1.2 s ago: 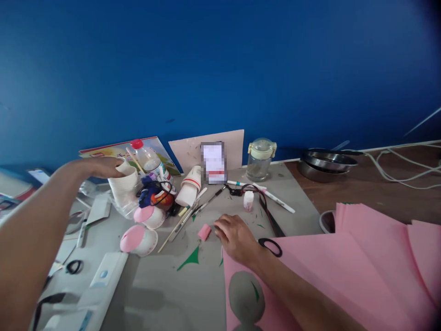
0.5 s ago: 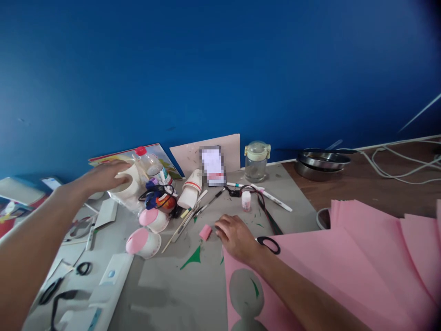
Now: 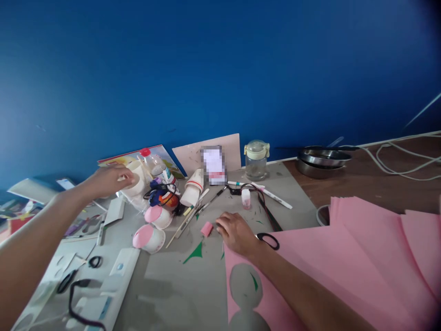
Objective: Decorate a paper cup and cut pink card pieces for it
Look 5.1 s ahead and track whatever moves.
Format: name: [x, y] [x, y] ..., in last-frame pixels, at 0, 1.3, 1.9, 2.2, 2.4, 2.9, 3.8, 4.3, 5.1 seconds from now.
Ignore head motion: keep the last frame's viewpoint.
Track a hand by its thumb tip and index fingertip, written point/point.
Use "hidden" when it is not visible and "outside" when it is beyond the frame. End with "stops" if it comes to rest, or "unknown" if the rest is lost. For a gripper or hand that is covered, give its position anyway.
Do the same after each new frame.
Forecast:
white paper cup: [133, 178] [206, 212] [203, 223] [228, 247] [230, 255] [229, 254] [216, 281] [212, 261] [219, 259]
left hand: [132, 179]/[132, 178] [192, 224]/[193, 226] [200, 234]/[205, 207] [217, 253]/[232, 231] [223, 265]/[239, 241] [216, 270]/[239, 236] [190, 311]/[237, 258] [191, 282]/[228, 239] [200, 278]/[232, 241]
right hand: [220, 226]/[217, 228] [228, 200]/[213, 201] [220, 240]/[220, 219] [249, 237]/[244, 236] [253, 238]/[251, 244] [246, 239]/[239, 245] [182, 216]/[182, 216] [175, 213]/[171, 212] [217, 186]/[217, 180]

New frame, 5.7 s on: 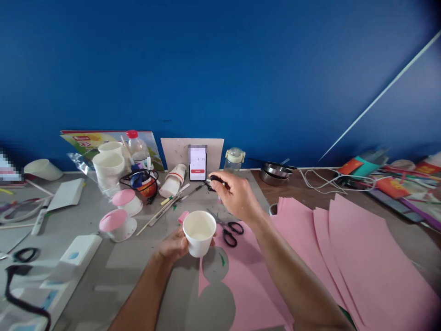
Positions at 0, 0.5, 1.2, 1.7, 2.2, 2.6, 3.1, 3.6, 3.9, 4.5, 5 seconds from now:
white paper cup: [199, 233] [200, 232] [193, 223] [193, 221] [189, 217] [195, 212] [197, 213] [200, 214] [201, 214] [200, 213] [205, 215]
black-handled scissors: [228, 229] [228, 229] [223, 229] [223, 228] [218, 211] [217, 213] stops
left hand: [185, 243]/[211, 226] [185, 241]/[210, 222] [183, 231]/[203, 209] [184, 229]/[202, 210] [182, 223]/[196, 204] [196, 221]/[197, 200] [200, 218]/[199, 204] [204, 220]/[201, 207] [204, 221]/[201, 207] [204, 220]/[201, 206] [209, 225]/[202, 207]

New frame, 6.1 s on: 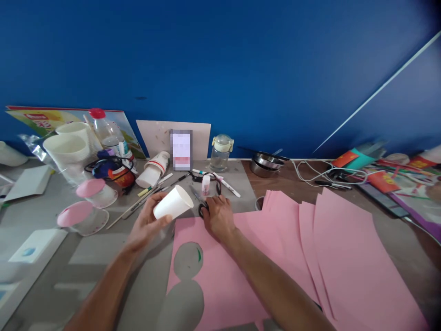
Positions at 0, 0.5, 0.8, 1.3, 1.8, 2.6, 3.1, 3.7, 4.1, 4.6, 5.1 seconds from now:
white paper cup: [174, 204] [177, 210] [182, 215] [181, 220] [185, 220] [189, 226] [195, 225] [194, 225] [192, 226] stops
black-handled scissors: [202, 207] [202, 205] [195, 194] [197, 206] [198, 205] [198, 205] [206, 206] stops
left hand: [171, 215]/[166, 196] [176, 216]/[168, 196] [181, 223]/[178, 206] [192, 228]/[189, 207] [191, 230]/[190, 209] [193, 235]/[193, 214] [193, 233]/[191, 211] [193, 233]/[190, 211] [191, 234]/[193, 213] [192, 235]/[193, 215] [192, 238]/[193, 213]
right hand: [204, 208]/[205, 205] [205, 207]/[204, 203] [192, 216]/[189, 202] [200, 207]/[197, 202] [200, 183]/[200, 181] [203, 202]/[199, 200] [209, 208]/[205, 204] [207, 205]/[204, 201] [209, 232]/[205, 230] [214, 219]/[206, 216] [166, 191]/[162, 194]

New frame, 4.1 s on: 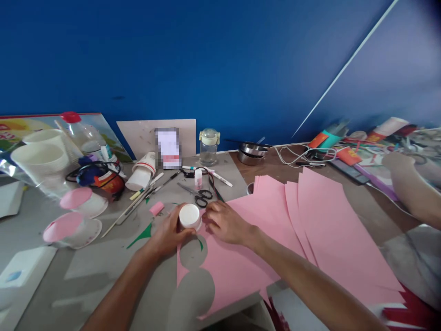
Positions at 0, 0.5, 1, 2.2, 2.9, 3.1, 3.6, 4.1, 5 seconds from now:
white marker with pink band: [221, 178] [221, 178] [221, 178] [214, 175] [219, 191] [200, 214] [164, 228] [166, 244] [163, 246]
small white marker cap: [213, 173] [213, 173] [213, 173] [211, 173] [214, 170] [183, 192] [146, 210] [153, 214] [146, 213]
left hand: [191, 227]/[190, 207] [191, 228]/[190, 209] [192, 231]/[189, 207] [190, 230]/[191, 208] [189, 230]/[187, 205] [159, 218]/[166, 201] [150, 215]/[163, 218] [153, 212]/[163, 217] [148, 214]/[155, 225]
right hand: [208, 222]/[204, 221] [210, 209]/[203, 208] [160, 190]/[156, 193] [219, 176]/[217, 175] [216, 191]/[212, 190] [198, 217]/[194, 221] [165, 231]/[170, 243] [159, 223]/[150, 241] [149, 220]/[150, 239]

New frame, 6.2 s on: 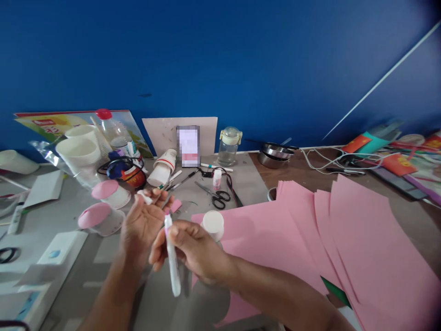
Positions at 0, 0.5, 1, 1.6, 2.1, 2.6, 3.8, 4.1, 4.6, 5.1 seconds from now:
white paper cup: [213, 225] [213, 225] hidden hidden [212, 225] [208, 223] [204, 221] [203, 219] [202, 221] [201, 223]
white marker with pink band: [172, 256] [242, 196] [199, 240] [207, 225] [234, 209] [229, 210] [228, 212] [231, 210] stops
small white marker cap: [145, 197] [178, 198] [176, 199] [174, 199] [193, 205] [193, 207] [189, 205] [187, 205] [184, 208] [182, 211]
left hand: [138, 190]/[143, 194] [189, 210]/[193, 206] unknown
right hand: [172, 229]/[157, 250] [241, 168]/[232, 153] [182, 215]/[193, 184] [198, 231]/[186, 227] [228, 215]/[225, 199] [226, 218]/[221, 202] [222, 221]/[219, 203] [225, 221]/[223, 201] [230, 218]/[227, 198] [229, 217]/[228, 196]

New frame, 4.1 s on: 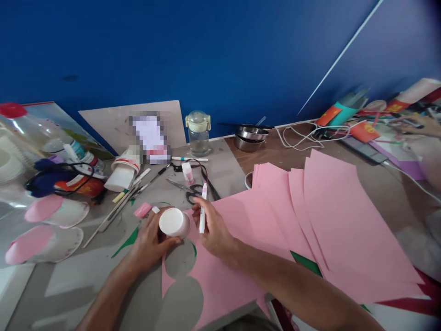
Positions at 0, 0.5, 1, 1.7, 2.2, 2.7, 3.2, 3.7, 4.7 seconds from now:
white paper cup: [174, 223] [171, 227] [170, 232] [163, 220] [167, 221] [172, 222] [181, 230] [164, 219] [169, 224]
white marker with pink band: [203, 208] [206, 206] [204, 205] [204, 205] [201, 207] [216, 209] [210, 211] stops
small white marker cap: [156, 210] [154, 213] [152, 216] [144, 208] [148, 208] [152, 209] [163, 212] [141, 206] [150, 208]
pink card sheet with circular cutouts: [224, 267] [224, 267] [224, 267] [224, 267] [224, 267] [214, 259] [209, 262] [204, 268] [204, 268]
left hand: [179, 234]/[173, 211] [176, 236]/[169, 214] [177, 238]/[170, 219] [170, 227]/[160, 209] unknown
right hand: [199, 220]/[194, 200] [203, 217]/[197, 196] [202, 216]/[198, 193] [202, 218]/[196, 196] [196, 220]/[191, 201] [209, 219]/[205, 200] [210, 223]/[202, 202] [207, 224]/[201, 202] [206, 223]/[200, 202]

